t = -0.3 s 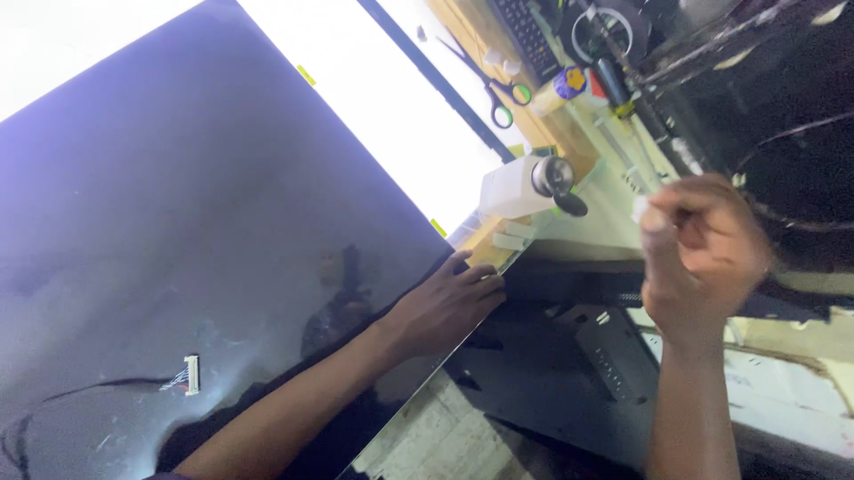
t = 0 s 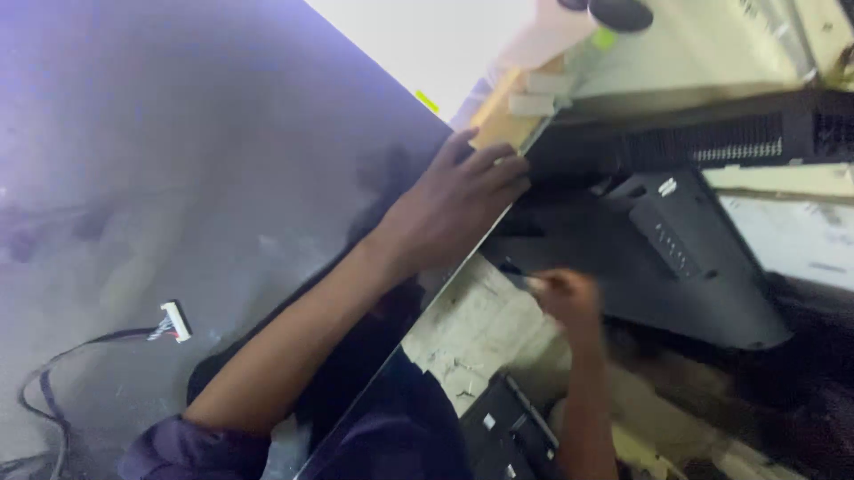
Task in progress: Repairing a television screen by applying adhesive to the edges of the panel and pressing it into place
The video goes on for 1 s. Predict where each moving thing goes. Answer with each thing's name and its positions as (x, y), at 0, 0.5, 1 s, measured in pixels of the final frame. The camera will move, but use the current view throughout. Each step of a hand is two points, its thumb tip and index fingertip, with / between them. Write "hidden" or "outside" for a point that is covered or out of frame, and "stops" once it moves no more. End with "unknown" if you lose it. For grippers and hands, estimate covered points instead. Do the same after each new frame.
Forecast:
small white cotton wad: (531, 283) (458, 302) (445, 293)
left hand: (499, 207)/(527, 185) (510, 187)/(531, 182) (510, 186)/(531, 180)
right hand: (575, 302)/(575, 299) (462, 302)/(463, 305) (447, 289)/(449, 303)

